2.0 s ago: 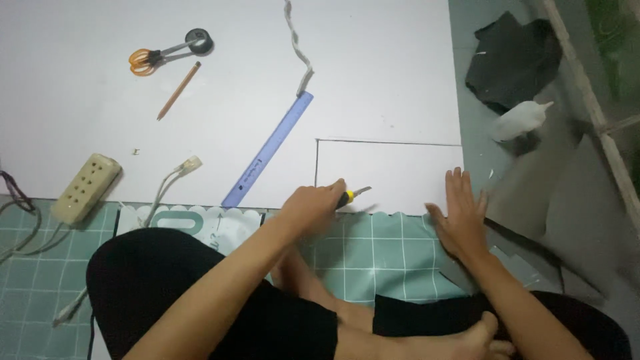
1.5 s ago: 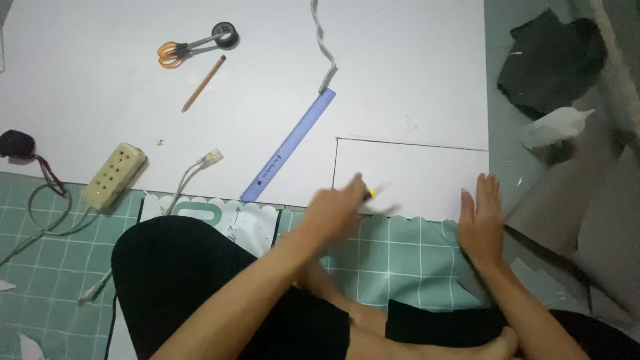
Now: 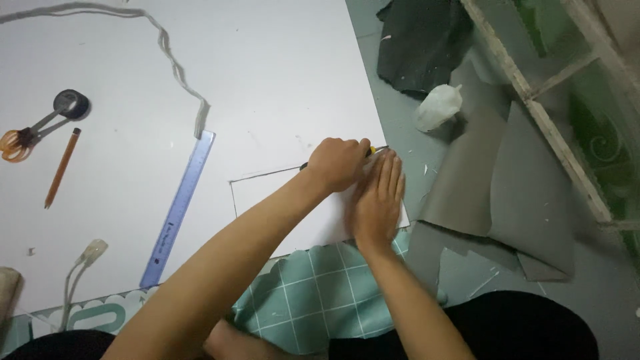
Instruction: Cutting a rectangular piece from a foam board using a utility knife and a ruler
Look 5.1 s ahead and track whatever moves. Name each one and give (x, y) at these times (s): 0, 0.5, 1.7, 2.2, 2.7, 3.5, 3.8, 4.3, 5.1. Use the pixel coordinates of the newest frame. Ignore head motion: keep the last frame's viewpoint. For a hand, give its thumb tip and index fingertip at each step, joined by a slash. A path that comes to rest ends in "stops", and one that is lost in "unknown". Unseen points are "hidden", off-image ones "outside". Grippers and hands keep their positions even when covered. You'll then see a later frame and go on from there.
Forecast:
yellow and black utility knife: (345, 157) (338, 160) (210, 181) (190, 179) (340, 151) (355, 153) (354, 153) (354, 152) (329, 159)
left hand: (359, 163)/(359, 150) (352, 164)/(352, 153) (226, 184)/(230, 173) (207, 184)/(206, 179) (348, 157)/(347, 145) (367, 156)/(362, 146) (367, 156)/(363, 145) (368, 156)/(364, 144) (338, 160)/(339, 150)

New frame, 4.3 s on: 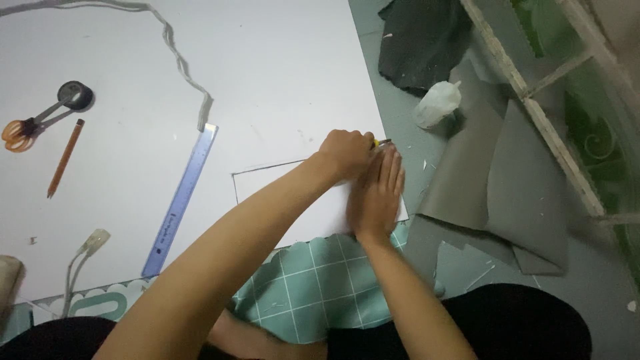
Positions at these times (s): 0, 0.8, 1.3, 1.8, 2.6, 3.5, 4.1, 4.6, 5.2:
yellow and black utility knife: (356, 150) (331, 157) (328, 150) (353, 150) (343, 150) (293, 157) (215, 171) (191, 169) (208, 210)
left hand: (370, 154)/(365, 142) (340, 158)/(341, 148) (338, 152)/(335, 142) (358, 156)/(360, 142) (354, 153)/(357, 141) (308, 162)/(307, 151) (231, 175)/(230, 167) (206, 173)/(208, 169) (220, 191)/(210, 192)
right hand: (357, 176)/(380, 150) (364, 171)/(382, 153) (366, 171)/(383, 154) (362, 173)/(380, 152) (364, 171)/(383, 153) (366, 167)/(384, 151) (362, 168)/(380, 152) (365, 167)/(381, 151) (281, 179)/(290, 151)

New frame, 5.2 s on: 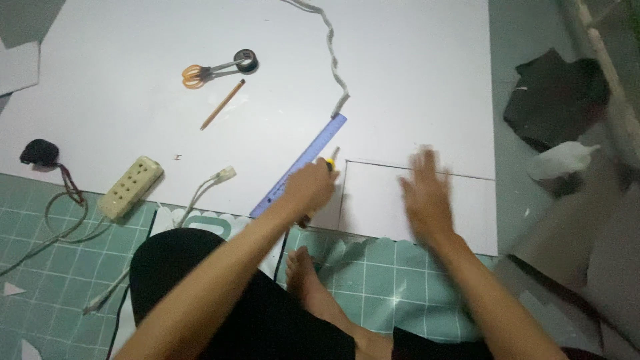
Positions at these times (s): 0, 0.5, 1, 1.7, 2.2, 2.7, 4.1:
yellow and black utility knife: (318, 188) (329, 194) (332, 196) (320, 254) (307, 258) (292, 196) (294, 191)
left hand: (337, 175)/(323, 174) (342, 181)/(332, 186) (343, 187)/(335, 190) (331, 241)/(325, 244) (327, 242)/(322, 243) (311, 190)/(296, 183) (297, 188)/(298, 181)
right hand: (399, 180)/(412, 158) (349, 169)/(353, 150) (351, 167)/(355, 149) (351, 165)/(354, 148) (350, 165)/(354, 147) (450, 158)/(448, 148) (507, 224)/(505, 222)

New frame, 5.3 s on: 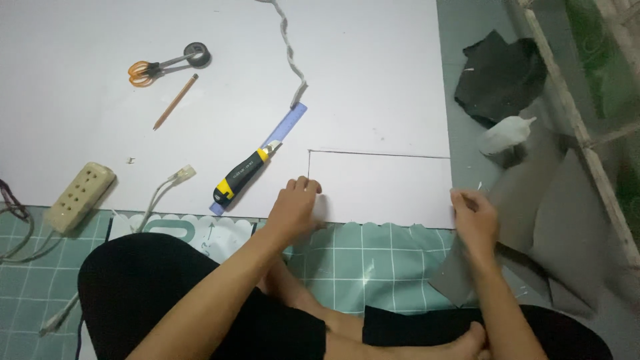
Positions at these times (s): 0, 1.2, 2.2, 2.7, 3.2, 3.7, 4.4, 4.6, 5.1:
yellow and black utility knife: (243, 174) (243, 174) (243, 174) (243, 174) (243, 174) (243, 174) (243, 174) (247, 174) (285, 151)
rectangular white foam board piece: (380, 189) (396, 149) (399, 152) (390, 165) (391, 140) (386, 179) (382, 184) stops
left hand: (320, 225)/(317, 193) (329, 138)/(328, 126) (325, 143)/(326, 145) (324, 171)/(323, 173) (336, 121)/(336, 124) (326, 200)/(327, 194) (328, 214)/(327, 197) (290, 164)/(266, 150) (293, 159)/(286, 147)
right hand: (455, 194)/(460, 196) (492, 175)/(474, 179) (471, 170)/(490, 147) (468, 184)/(463, 176) (474, 129)/(469, 132) (447, 213)/(442, 199) (432, 221)/(427, 212) (435, 206)/(431, 196) (437, 169)/(457, 159)

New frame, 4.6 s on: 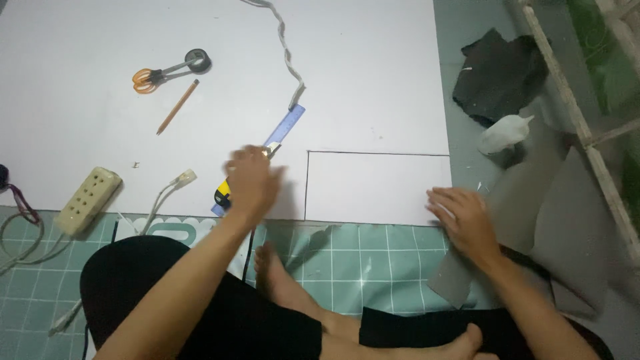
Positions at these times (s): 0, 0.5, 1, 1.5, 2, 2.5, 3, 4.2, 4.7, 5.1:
yellow and black utility knife: (241, 178) (280, 154) (413, 157) (421, 156) (418, 156) (396, 156) (357, 153) (275, 144) (258, 169) (254, 185)
left hand: (286, 167)/(262, 154) (288, 162)/(282, 151) (412, 166)/(418, 157) (417, 166)/(424, 157) (413, 166)/(421, 157) (390, 163)/(401, 154) (358, 159)/(370, 148) (285, 152)/(289, 153) (270, 172)/(264, 144) (357, 210)/(352, 200)
right hand: (430, 209)/(426, 198) (432, 171)/(452, 161) (439, 174)/(451, 163) (437, 177)/(452, 160) (437, 182)/(451, 160) (436, 174)/(452, 161) (437, 173)/(453, 160) (435, 173)/(450, 163) (445, 171)/(459, 172) (527, 240)/(522, 228)

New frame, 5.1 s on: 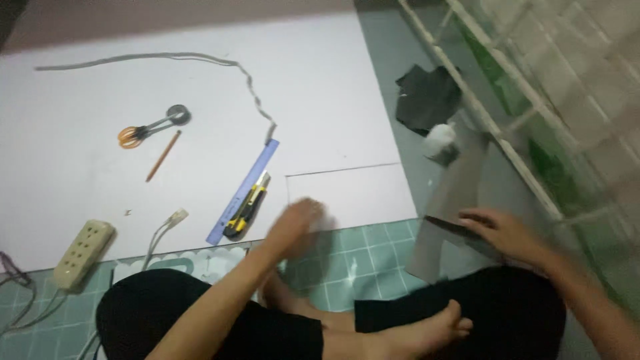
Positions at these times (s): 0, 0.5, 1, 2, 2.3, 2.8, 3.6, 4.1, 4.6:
rectangular white foam board piece: (349, 199) (349, 199) (348, 201) (349, 185) (346, 175) (331, 155) (291, 124) (262, 178) (181, 202)
left hand: (329, 222)/(324, 216) (375, 295)/(391, 251) (303, 227)/(288, 203) (302, 208)/(302, 197) (302, 215)/(298, 193) (305, 215)/(271, 185) (259, 193)/(264, 185) (232, 183)/(224, 182) (134, 203)/(169, 197)
right hand: (466, 225)/(463, 218) (505, 187)/(494, 191) (401, 194)/(407, 198) (412, 184)/(418, 184) (410, 156)/(415, 158) (373, 109)/(379, 108) (347, 148)/(355, 151) (336, 184)/(333, 174) (332, 257)/(314, 239)

